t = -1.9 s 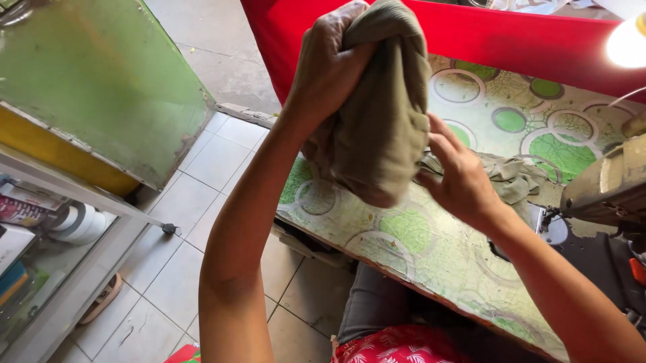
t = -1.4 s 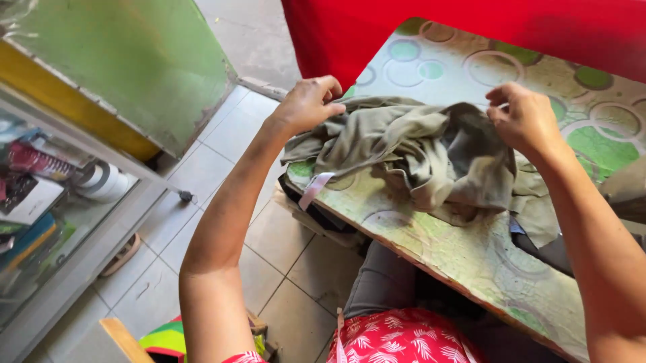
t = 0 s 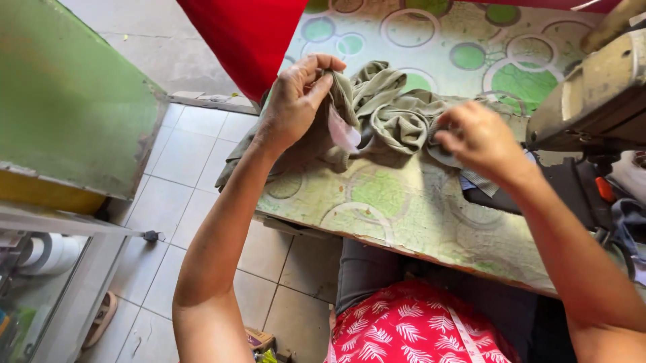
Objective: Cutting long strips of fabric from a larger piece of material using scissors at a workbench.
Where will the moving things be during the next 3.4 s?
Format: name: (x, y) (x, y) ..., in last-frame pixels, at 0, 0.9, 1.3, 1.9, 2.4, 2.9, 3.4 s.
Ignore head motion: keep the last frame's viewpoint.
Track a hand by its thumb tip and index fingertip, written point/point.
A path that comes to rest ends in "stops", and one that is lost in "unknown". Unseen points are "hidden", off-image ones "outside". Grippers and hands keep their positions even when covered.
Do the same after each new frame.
olive green garment with white label: (343, 121) (356, 131) (361, 124) stops
long olive green fabric piece: (469, 146) (511, 215) (521, 220) (478, 164) (454, 189) (435, 196) (433, 212)
left hand: (330, 77)/(344, 72) (411, 111)/(420, 70) (453, 201)/(480, 191) (393, 54)/(397, 50) (401, 169)/(406, 133) (366, 164)/(386, 157) (386, 176)/(395, 169)
right hand: (437, 137)/(441, 128) (540, 235)/(536, 218) (577, 241)/(583, 225) (617, 288)/(618, 272) (525, 256)/(521, 243) (500, 286)/(487, 276) (487, 294)/(480, 279)

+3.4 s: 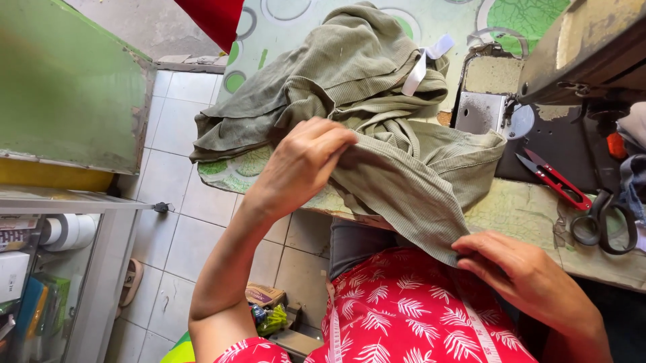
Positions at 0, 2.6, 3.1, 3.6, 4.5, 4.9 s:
long olive green fabric piece: (399, 187) (458, 205) (446, 220) (448, 132) (388, 197) (385, 187)
left hand: (344, 148)/(353, 141) (391, 176)/(397, 170) (382, 211)/(401, 194) (293, 63)/(310, 38) (405, 264)/(409, 259) (396, 277)/(396, 259)

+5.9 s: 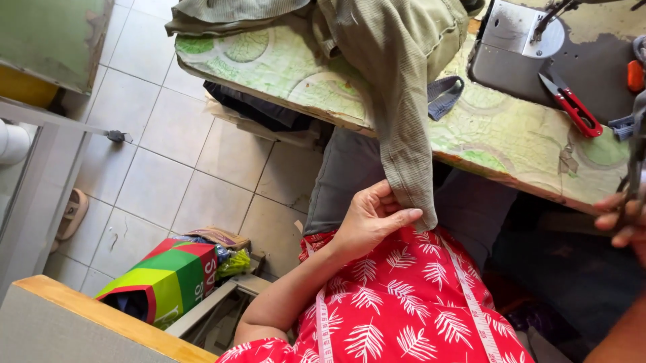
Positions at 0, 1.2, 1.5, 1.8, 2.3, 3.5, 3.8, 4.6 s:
long olive green fabric piece: (399, 101) (406, 114) (404, 117) (406, 119) (408, 119) (404, 116) (401, 111) (397, 82)
large black scissors: (634, 176) (477, 266) (475, 269) (474, 267) (474, 269) (468, 265) (462, 252) (441, 229)
left hand: (419, 213)/(419, 189) (429, 207)/(424, 174) (433, 211)/(425, 174) (432, 214)/(426, 180) (434, 216)/(430, 182) (439, 218)/(435, 193) (433, 203)/(428, 187) (422, 187)/(418, 172)
right hand: (623, 205)/(613, 199) (501, 301)/(493, 302) (490, 298)/(485, 297) (488, 298)/(486, 298) (479, 300)/(481, 300) (463, 291)/(467, 292) (463, 285)/(475, 288) (444, 270)/(439, 268)

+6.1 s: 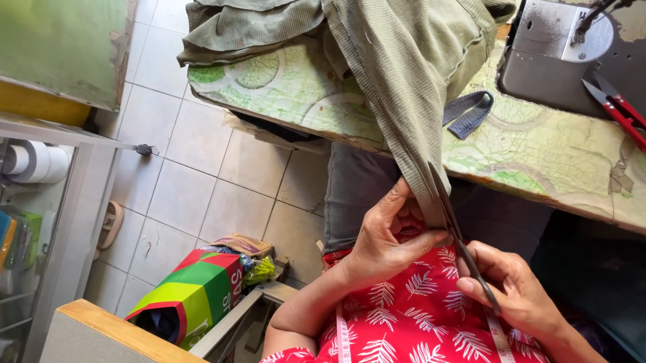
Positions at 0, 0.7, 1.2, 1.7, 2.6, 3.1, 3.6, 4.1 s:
long olive green fabric piece: (409, 96) (398, 84) (394, 85) (395, 79) (388, 65) (513, 43) (448, 48) (418, 91)
large black scissors: (459, 240) (451, 233) (452, 232) (448, 221) (443, 207) (509, 228) (552, 243) (514, 274)
left hand: (446, 237)/(434, 183) (423, 193)/(415, 168) (422, 197)/(414, 163) (424, 201)/(416, 155) (419, 201)/(391, 131) (393, 4)/outside outside (420, 188)/(425, 183)
right hand: (457, 280)/(474, 286) (448, 270)/(464, 274) (449, 272)/(470, 276) (447, 262)/(462, 265) (441, 249)/(460, 254) (577, 233)/(576, 238) (557, 294)/(579, 298) (520, 318)/(526, 321)

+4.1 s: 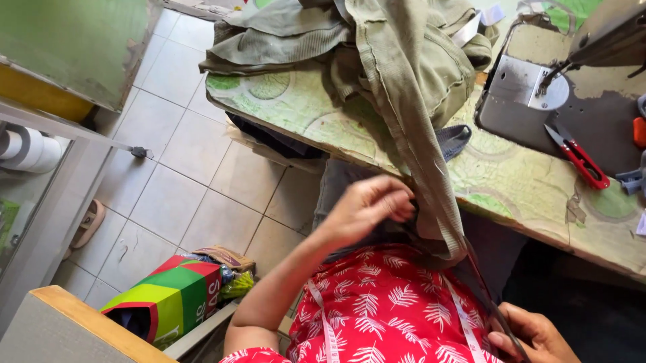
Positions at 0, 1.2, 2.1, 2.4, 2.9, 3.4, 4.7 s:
long olive green fabric piece: (409, 111) (418, 130) (418, 132) (416, 131) (418, 127) (412, 118) (399, 102)
large black scissors: (487, 292) (484, 302) (476, 293) (473, 289) (471, 285) (465, 274) (447, 248)
left hand: (405, 195)/(410, 193) (453, 242)/(442, 221) (452, 243)/(444, 224) (452, 244)/(445, 224) (456, 239)/(449, 221) (452, 242)/(447, 218) (432, 216)/(428, 187)
right hand: (490, 335)/(496, 339) (488, 346)/(480, 340) (483, 339)/(487, 338) (476, 336)/(481, 339) (470, 327)/(475, 332) (460, 318)/(468, 325) (442, 288)/(460, 296)

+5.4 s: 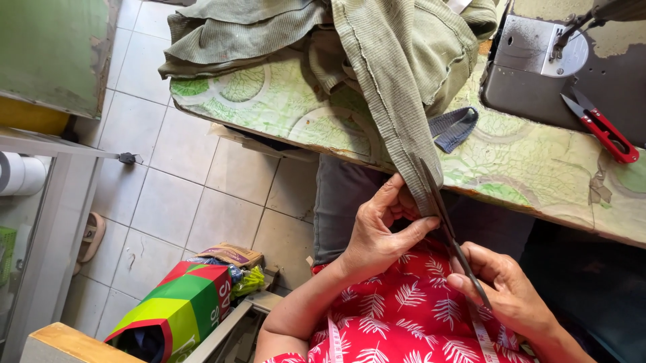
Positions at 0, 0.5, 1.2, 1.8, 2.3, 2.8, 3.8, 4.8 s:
long olive green fabric piece: (392, 89) (386, 82) (381, 69) (379, 65) (377, 62) (381, 60) (366, 59) (378, 48)
large black scissors: (450, 232) (447, 228) (445, 211) (441, 216) (437, 211) (436, 205) (424, 197) (429, 200)
left hand: (437, 222)/(423, 176) (426, 193)/(418, 165) (432, 205)/(417, 161) (411, 174)/(403, 148) (418, 183)/(410, 151) (419, 193)/(400, 142) (394, 153)/(385, 125) (360, 118)/(344, 64)
right hand: (448, 277)/(467, 284) (446, 271)/(464, 279) (447, 260)/(461, 268) (438, 263)/(456, 272) (433, 258)/(452, 267) (436, 250)/(448, 257) (422, 241)/(440, 249) (431, 246)/(452, 255)

